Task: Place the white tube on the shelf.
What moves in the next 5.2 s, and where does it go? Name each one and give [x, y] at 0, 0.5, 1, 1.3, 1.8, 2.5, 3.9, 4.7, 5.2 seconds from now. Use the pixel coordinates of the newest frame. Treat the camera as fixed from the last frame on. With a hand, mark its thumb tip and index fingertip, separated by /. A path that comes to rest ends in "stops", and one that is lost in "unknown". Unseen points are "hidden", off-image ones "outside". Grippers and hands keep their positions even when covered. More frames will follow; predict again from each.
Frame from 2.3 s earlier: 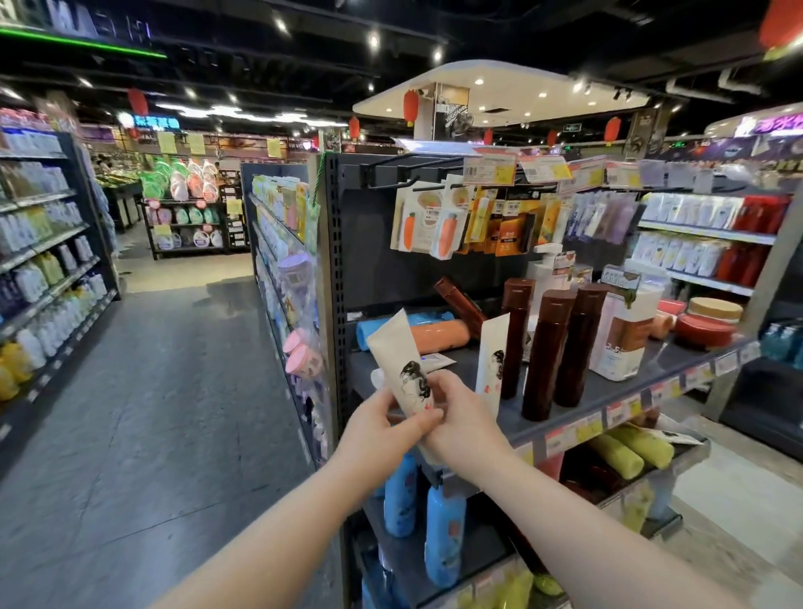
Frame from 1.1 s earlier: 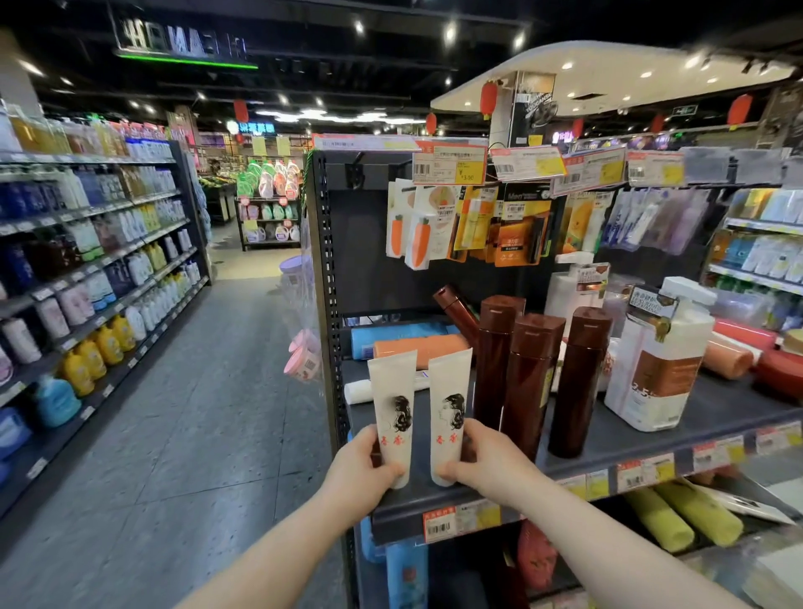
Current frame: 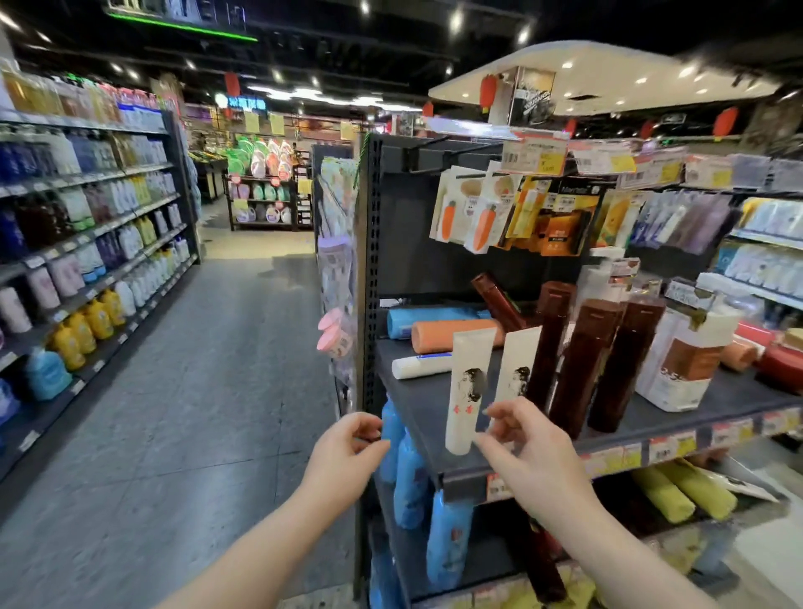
white tube with black portrait: [424, 365] [424, 365] [406, 353] [422, 354] [415, 334] [418, 328] [448, 369] [428, 346] [428, 346]
left hand: [385, 442]/[384, 427] [297, 436]/[293, 422] [360, 348]/[363, 333] [418, 351]/[411, 344] [397, 338]/[410, 349] [403, 354]/[420, 339] [433, 414]/[451, 390] [415, 360]/[422, 348] [437, 312]/[446, 304]
right hand: [473, 434]/[481, 419] [328, 434]/[336, 418] [388, 357]/[402, 342] [411, 367]/[434, 347] [398, 338]/[447, 339] [389, 359]/[422, 343] [452, 434]/[454, 431] [449, 427]/[441, 422] [505, 323]/[492, 323]

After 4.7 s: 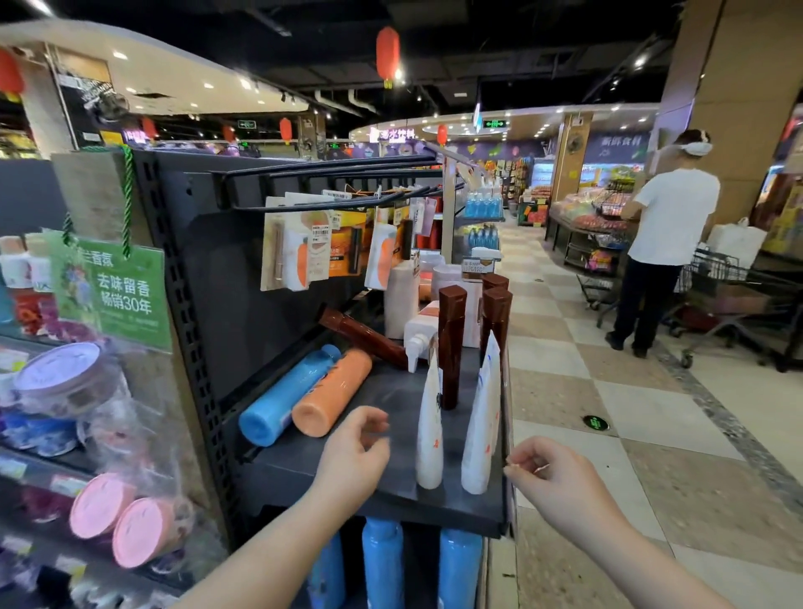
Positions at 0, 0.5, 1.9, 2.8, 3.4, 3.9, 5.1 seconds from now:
tall dark brown bottle: [364, 338] [364, 338] [358, 332] [348, 381] [662, 397] [663, 303] [448, 263]
left hand: [383, 438]/[392, 418] [380, 370]/[382, 355] [346, 292]/[321, 292] [312, 273]/[310, 226] [751, 293]/[790, 260] [699, 230]/[694, 216] [488, 244]/[490, 241]
right hand: [505, 465]/[508, 465] [517, 340]/[515, 345] [486, 275]/[483, 280] [439, 369]/[412, 320] [701, 411]/[653, 334] [687, 288]/[679, 254] [463, 249]/[444, 210]

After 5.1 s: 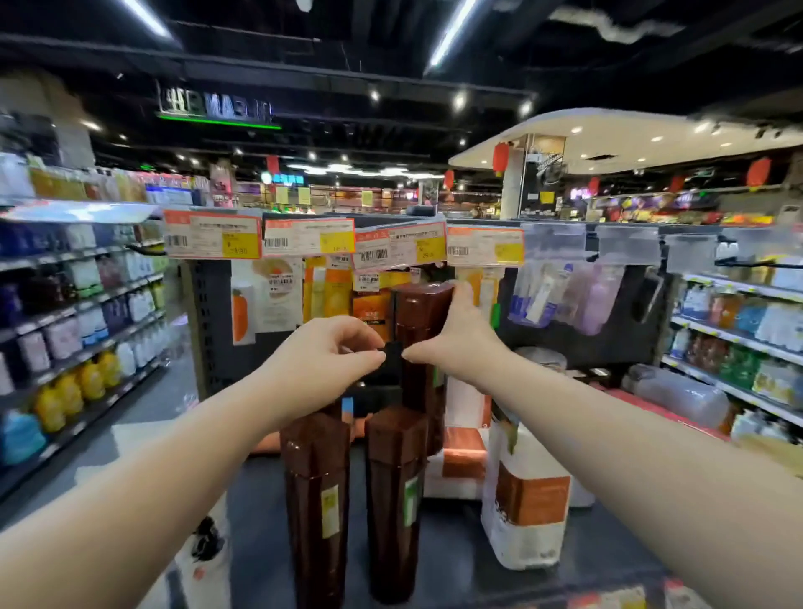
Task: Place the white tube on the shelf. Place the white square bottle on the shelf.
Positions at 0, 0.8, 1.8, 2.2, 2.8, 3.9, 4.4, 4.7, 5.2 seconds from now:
tall dark brown bottle: [420, 364] [396, 395] [382, 398] [399, 450] stops
white square pump bottle: [527, 490] [527, 490] [527, 490] [527, 490] [527, 490] [540, 483] [554, 486] [565, 483] [592, 476]
white round jar: hidden [588, 423] [588, 423] [588, 423] [588, 423] [588, 423] [597, 442] [599, 441] [595, 426]
left hand: [387, 350]/[393, 347] [366, 357]/[368, 357] [345, 382]/[339, 358] [355, 453]/[346, 402] [462, 379]/[443, 336] [559, 519]/[500, 440] [564, 528]/[513, 456] [580, 527]/[526, 454] [612, 514]/[554, 447]
right hand: [399, 347]/[437, 286] [378, 408]/[381, 376] [366, 379]/[374, 355] [368, 459]/[363, 402] [503, 337]/[502, 327] [576, 529]/[542, 473] [566, 433]/[550, 371] [567, 441]/[544, 383] [571, 427]/[553, 370]

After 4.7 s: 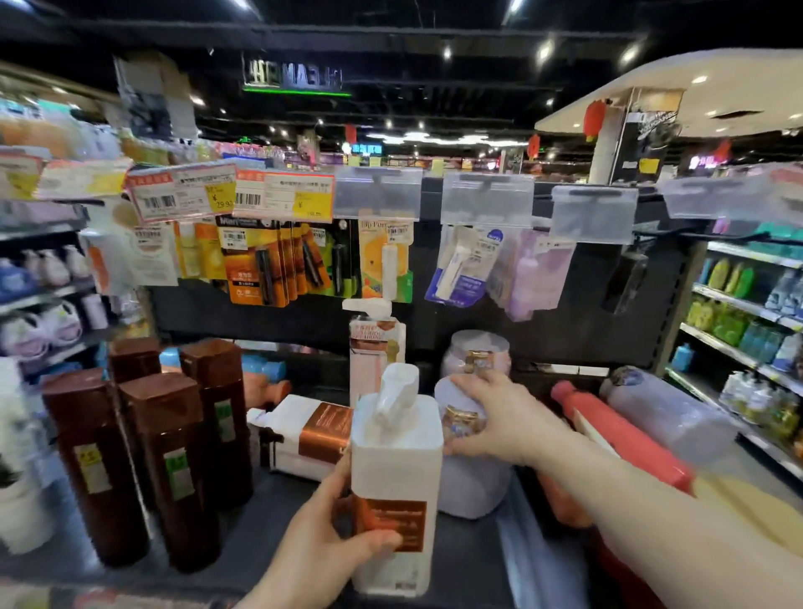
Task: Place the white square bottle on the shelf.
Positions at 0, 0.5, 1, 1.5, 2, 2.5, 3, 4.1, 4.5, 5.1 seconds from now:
white square pump bottle: [395, 490] [425, 488] [423, 488] [477, 477] [489, 463] [489, 463] [489, 463] [489, 463] [489, 463] [426, 482]
white square pump bottle: [309, 438] [309, 438] [328, 441] [336, 438] [353, 492] [347, 498] [353, 454] [370, 416] [378, 369] [378, 369]
white round jar: [473, 450] [500, 432] [452, 419] stops
left hand: [399, 544]/[369, 448] [435, 539]/[401, 447] [351, 458]/[341, 435] [394, 440]/[378, 402] [404, 523]/[400, 476] [334, 519]/[303, 464] [350, 470]/[343, 436] [368, 438]/[322, 385] [452, 465]/[454, 421] [422, 490]/[389, 415]
right hand: [444, 443]/[451, 372] [470, 427]/[480, 359] [421, 518]/[440, 377] [472, 512]/[490, 384] [453, 479]/[505, 355] [313, 511]/[357, 414] [338, 478]/[378, 404] [367, 505]/[362, 422] [562, 434]/[548, 387] [435, 512]/[439, 425]

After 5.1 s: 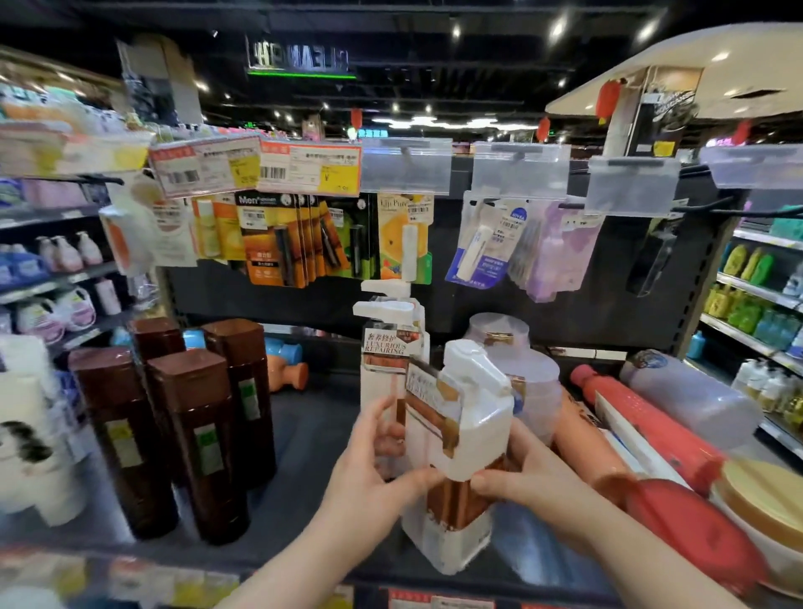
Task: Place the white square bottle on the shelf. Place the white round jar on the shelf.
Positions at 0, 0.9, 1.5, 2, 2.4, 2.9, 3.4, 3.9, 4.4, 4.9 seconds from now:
white square pump bottle: [454, 458] [381, 451] [385, 455] [379, 448] stops
white round jar: [529, 393] [529, 393] [529, 393] [529, 393] [542, 413] [530, 420] [522, 413] [520, 401] stops
white round jar: [688, 397] [688, 397] [688, 397] [688, 397] [688, 397] [688, 397] [688, 397] [688, 397] [695, 402] [729, 384]
left hand: [446, 468]/[411, 393] [389, 508]/[360, 415] [395, 524]/[371, 437] [389, 420]/[322, 338] [622, 388]/[603, 310] [550, 429]/[484, 364] [535, 411]/[461, 348] [687, 388]/[659, 360] [703, 380]/[678, 388] [747, 383]/[668, 340]
right hand: [461, 488]/[461, 404] [380, 533]/[392, 435] [379, 536]/[392, 445] [526, 378]/[522, 361] [521, 398]/[525, 341] [514, 402]/[527, 359] [518, 401]/[535, 358] [738, 370]/[738, 366] [701, 369]/[695, 391] [760, 371]/[719, 369]

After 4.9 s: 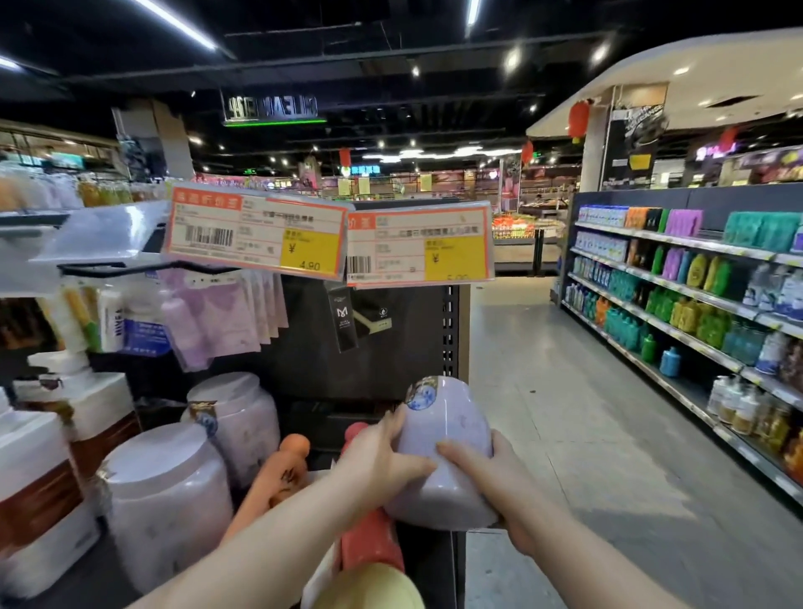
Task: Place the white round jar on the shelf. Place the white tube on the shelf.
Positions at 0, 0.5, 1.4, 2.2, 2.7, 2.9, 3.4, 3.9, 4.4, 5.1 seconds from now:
white round jar: [167, 505] [167, 505] [167, 505] [174, 489] [157, 476] [156, 475] [154, 482] [155, 491] stops
white round jar: [439, 455] [258, 472] outside outside outside outside outside [39, 603] stops
coral red bottle: [369, 534] [369, 534] [369, 534] [369, 534] [369, 534] [369, 534] [369, 534] [369, 534] [359, 503] [396, 494]
left hand: [441, 456]/[402, 398] [225, 538]/[195, 409] outside outside/[63, 468] [60, 606]/[87, 492] [54, 602]/[83, 491] outside/[83, 499] outside/[190, 565] [312, 554]/[320, 529] [294, 507]/[298, 493]
right hand: [434, 444]/[461, 430] [241, 477]/[306, 429] outside/[78, 538] [136, 502]/[176, 414] [123, 502]/[161, 434] [111, 505]/[162, 429] [113, 514]/[165, 428] [316, 480]/[323, 458] [344, 509]/[397, 475] [364, 506]/[396, 477]

